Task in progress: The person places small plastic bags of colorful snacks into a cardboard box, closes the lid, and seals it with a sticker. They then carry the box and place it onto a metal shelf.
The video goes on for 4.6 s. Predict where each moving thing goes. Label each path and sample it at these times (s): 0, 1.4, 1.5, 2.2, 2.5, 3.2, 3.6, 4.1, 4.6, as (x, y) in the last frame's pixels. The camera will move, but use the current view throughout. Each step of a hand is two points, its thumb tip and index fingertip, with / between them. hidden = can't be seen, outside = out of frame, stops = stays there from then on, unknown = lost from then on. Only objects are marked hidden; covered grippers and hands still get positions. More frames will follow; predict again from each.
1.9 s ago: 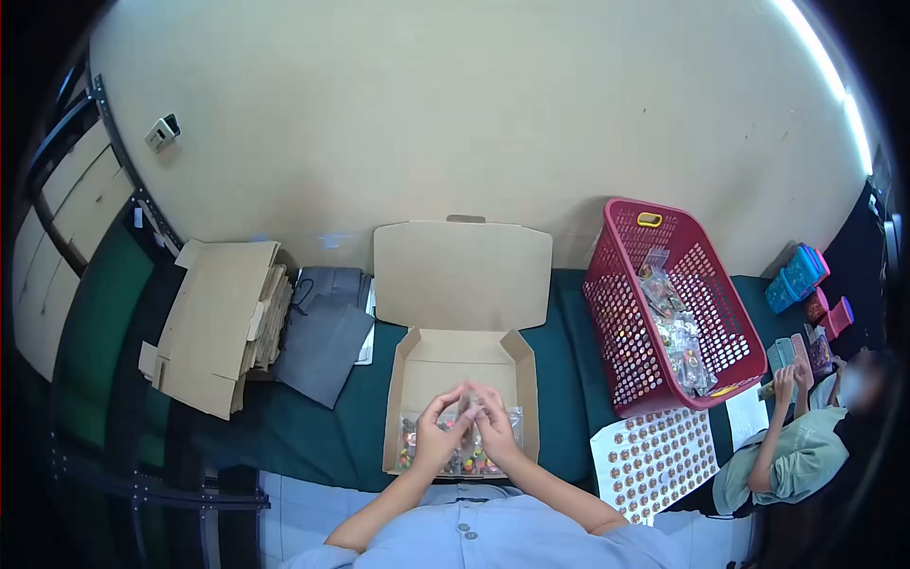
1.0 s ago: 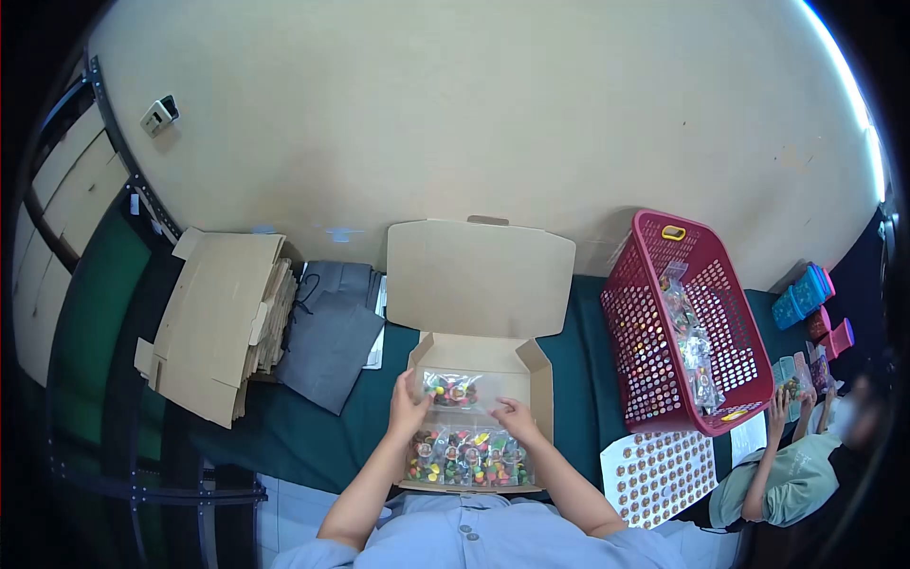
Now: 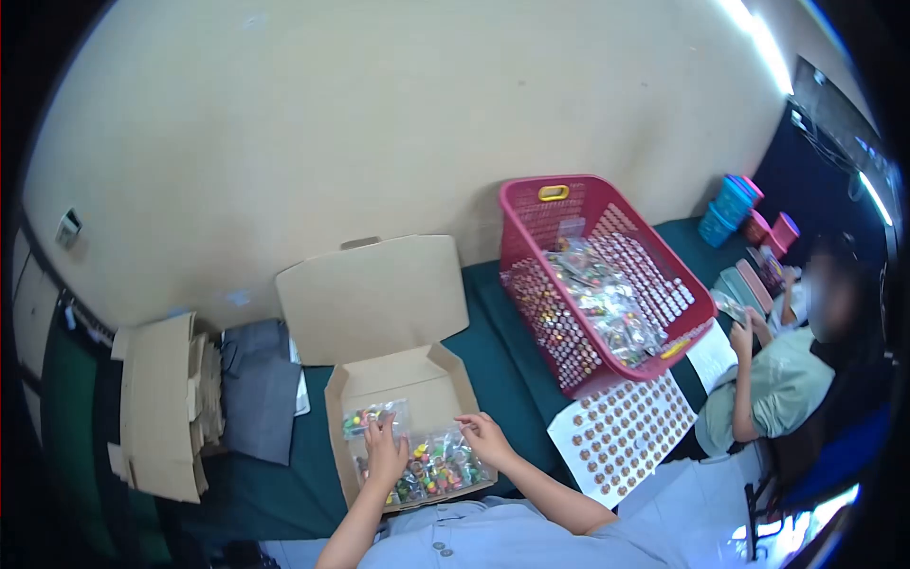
clear bag of yellow and green snacks: hidden hidden hidden (603, 312) (625, 268) (571, 384) (433, 423) (357, 444) (365, 447)
left hand: (403, 438)/(391, 415) (647, 297)/(651, 280) (640, 285)/(641, 273) (592, 331)/(589, 323) (617, 292)/(627, 281) (564, 397)/(564, 386) (431, 429)/(437, 425) (361, 460)/(362, 443) (382, 475)/(366, 443)
right hand: (462, 428)/(458, 421) (698, 322)/(697, 314) (683, 302)/(681, 294) (609, 312)/(606, 312) (636, 265)/(633, 264) (615, 350)/(620, 311) (439, 438)/(434, 436) (366, 453)/(361, 453) (369, 448)/(366, 447)

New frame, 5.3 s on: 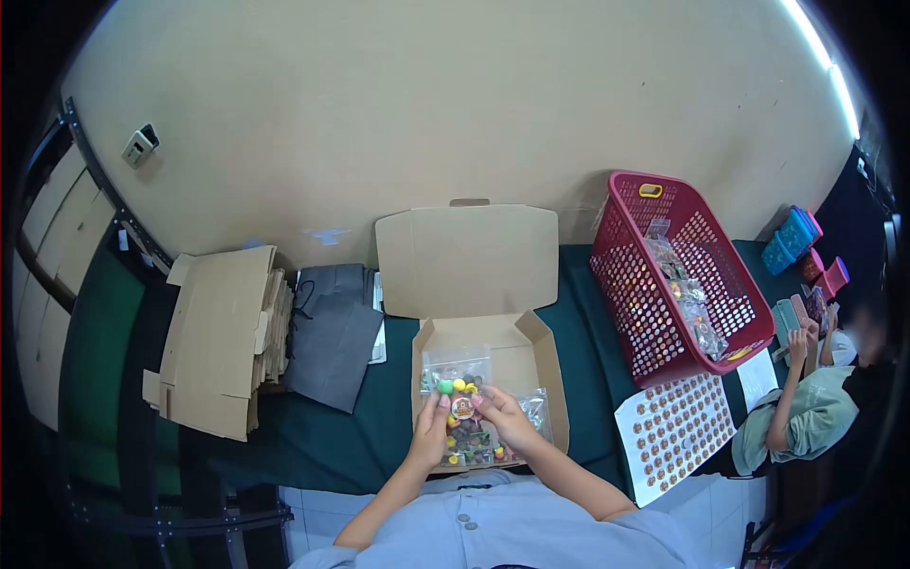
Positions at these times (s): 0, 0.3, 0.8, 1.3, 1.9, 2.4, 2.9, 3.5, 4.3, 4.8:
clear bag of yellow and green snacks: (459, 391) (482, 416) (472, 433) (472, 402) (480, 418) (479, 404) (489, 418) (483, 405) (517, 385) (495, 365)
left hand: (444, 399)/(452, 389) (488, 428)/(475, 397) (456, 404)/(464, 408) (488, 421)/(468, 375) (462, 411)/(470, 406) (479, 409)/(472, 381) (465, 404)/(471, 387) (482, 418)/(475, 393) (471, 419)/(463, 387) (459, 407)/(458, 382)
right hand: (474, 400)/(470, 388) (482, 389)/(477, 381) (492, 412)/(478, 411) (475, 418)/(477, 377) (494, 397)/(483, 398) (483, 395)/(480, 381) (503, 380)/(484, 383) (493, 393)/(493, 384) (554, 364)/(550, 363) (521, 387)/(532, 363)

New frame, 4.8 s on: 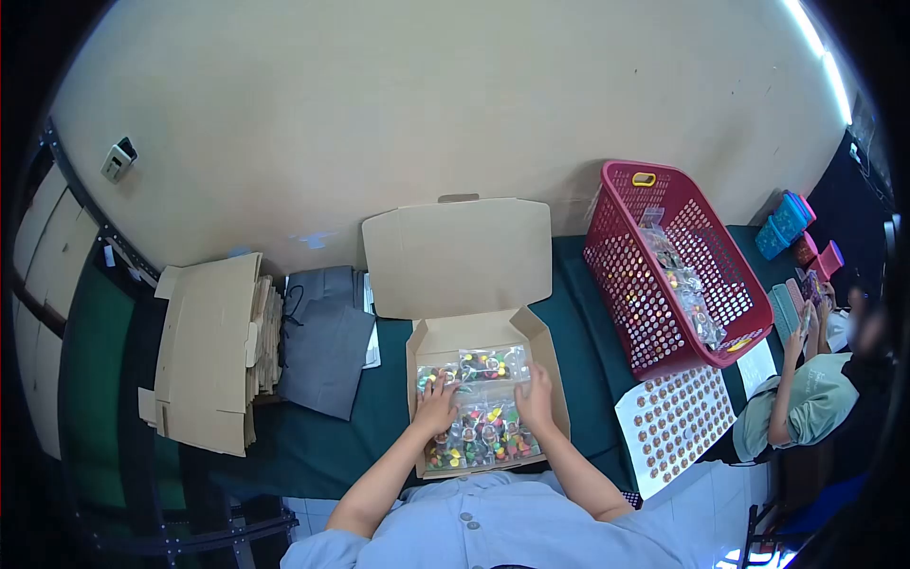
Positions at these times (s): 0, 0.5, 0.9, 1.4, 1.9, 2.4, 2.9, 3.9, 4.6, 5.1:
clear bag of yellow, pink and brown snacks: hidden hidden hidden hidden hidden hidden (640, 277) (716, 211) (537, 370) (436, 408)
left hand: (457, 409)/(455, 383) (457, 408)/(456, 386) (459, 408)/(456, 385) (497, 412)/(491, 379) (643, 347)/(650, 311) (695, 262)/(693, 248) (634, 288)/(628, 285) (731, 245)/(703, 213) (538, 384)/(532, 369) (432, 417)/(435, 407)
right hand: (519, 387)/(530, 361) (480, 389)/(481, 364) (490, 397)/(488, 374) (551, 372)/(565, 342) (731, 318)/(746, 297) (702, 271)/(701, 253) (658, 298)/(645, 291) (721, 262)/(735, 231) (554, 380)/(535, 371) (514, 411)/(510, 405)

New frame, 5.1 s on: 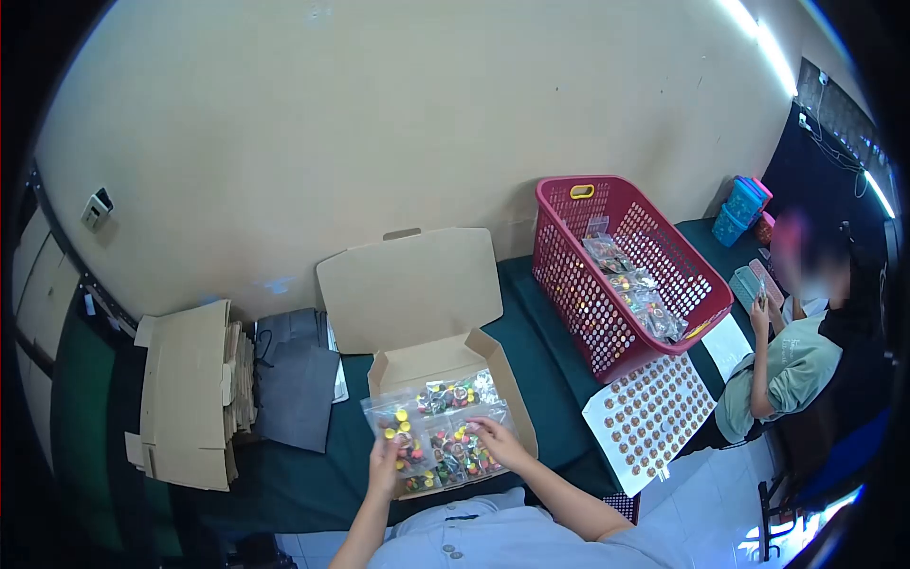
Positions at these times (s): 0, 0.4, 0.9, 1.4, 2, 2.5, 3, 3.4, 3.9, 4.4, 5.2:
clear bag of yellow, pink and brown snacks: (398, 430) (425, 434) (426, 429) (428, 421) (424, 420) (430, 429) (424, 428) (444, 436) (427, 462) (423, 427) (427, 442)
left hand: (395, 437)/(398, 429) (418, 438)/(422, 429) (417, 432)/(421, 425) (438, 443)/(424, 416) (423, 427)/(423, 414) (446, 451)/(431, 423) (421, 430)/(417, 418) (454, 461)/(441, 431) (415, 433)/(432, 428) (441, 439)/(431, 409) (416, 438)/(429, 431)
right hand: (474, 425)/(471, 421) (442, 426)/(432, 418) (433, 430)/(424, 432) (439, 419)/(429, 420) (435, 426)/(427, 419) (447, 412)/(436, 407) (436, 431)/(428, 423) (452, 409)/(444, 407) (447, 433)/(434, 434) (440, 428)/(433, 401) (457, 420)/(444, 427)

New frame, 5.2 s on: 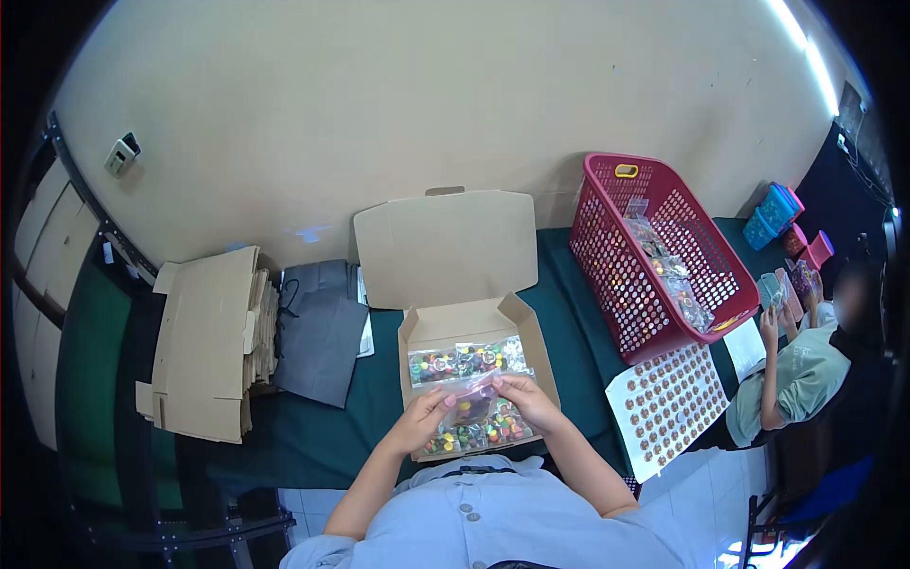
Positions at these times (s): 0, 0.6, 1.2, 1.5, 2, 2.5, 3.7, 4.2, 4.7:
clear bag of yellow, pink and brown snacks: (468, 403) (452, 399) (454, 410) (452, 411) (500, 386) hidden hidden hidden hidden
clear bag of pink and green snacks: hidden hidden hidden hidden hidden hidden (689, 268) (709, 269) (595, 345)
left hand: (452, 398)/(464, 392) (470, 421)/(430, 368) (452, 415)/(420, 377) (466, 439)/(457, 412) (575, 347)/(578, 337) (680, 289)/(677, 284) (688, 296)/(686, 249) (688, 283)/(702, 270) (580, 360)/(600, 349)
right hand: (493, 383)/(478, 389) (480, 382)/(458, 381) (471, 418)/(473, 417) (473, 421)/(477, 422) (610, 368)/(596, 364) (685, 268)/(679, 262) (696, 284)/(694, 268) (722, 305)/(722, 296) (606, 352)/(591, 326)

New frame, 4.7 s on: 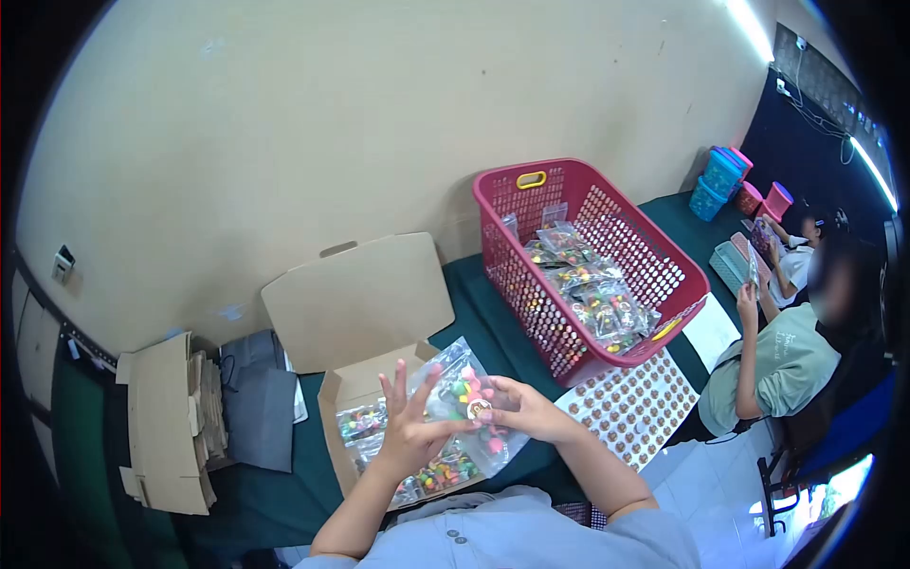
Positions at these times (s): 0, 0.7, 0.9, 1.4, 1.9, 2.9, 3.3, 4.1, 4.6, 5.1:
clear bag of pink and green snacks: (471, 407) (375, 434) (377, 438) (384, 439) stops
left hand: (458, 424)/(472, 414) (370, 447)/(372, 433) (367, 446)/(371, 438) (365, 442)/(366, 430) (367, 447)/(369, 436) (368, 450)/(369, 437) (364, 453)/(370, 440) (396, 466)/(370, 437) (392, 465)/(374, 438) (370, 454)/(369, 438)
right hand: (482, 415)/(470, 384) (390, 435)/(382, 429) (381, 439)/(375, 433) (399, 437)/(388, 435) (393, 444)/(387, 434) (391, 444)/(384, 438) (387, 449)/(382, 442) (393, 443)/(388, 440) (399, 441)/(393, 430) (388, 453)/(385, 446)

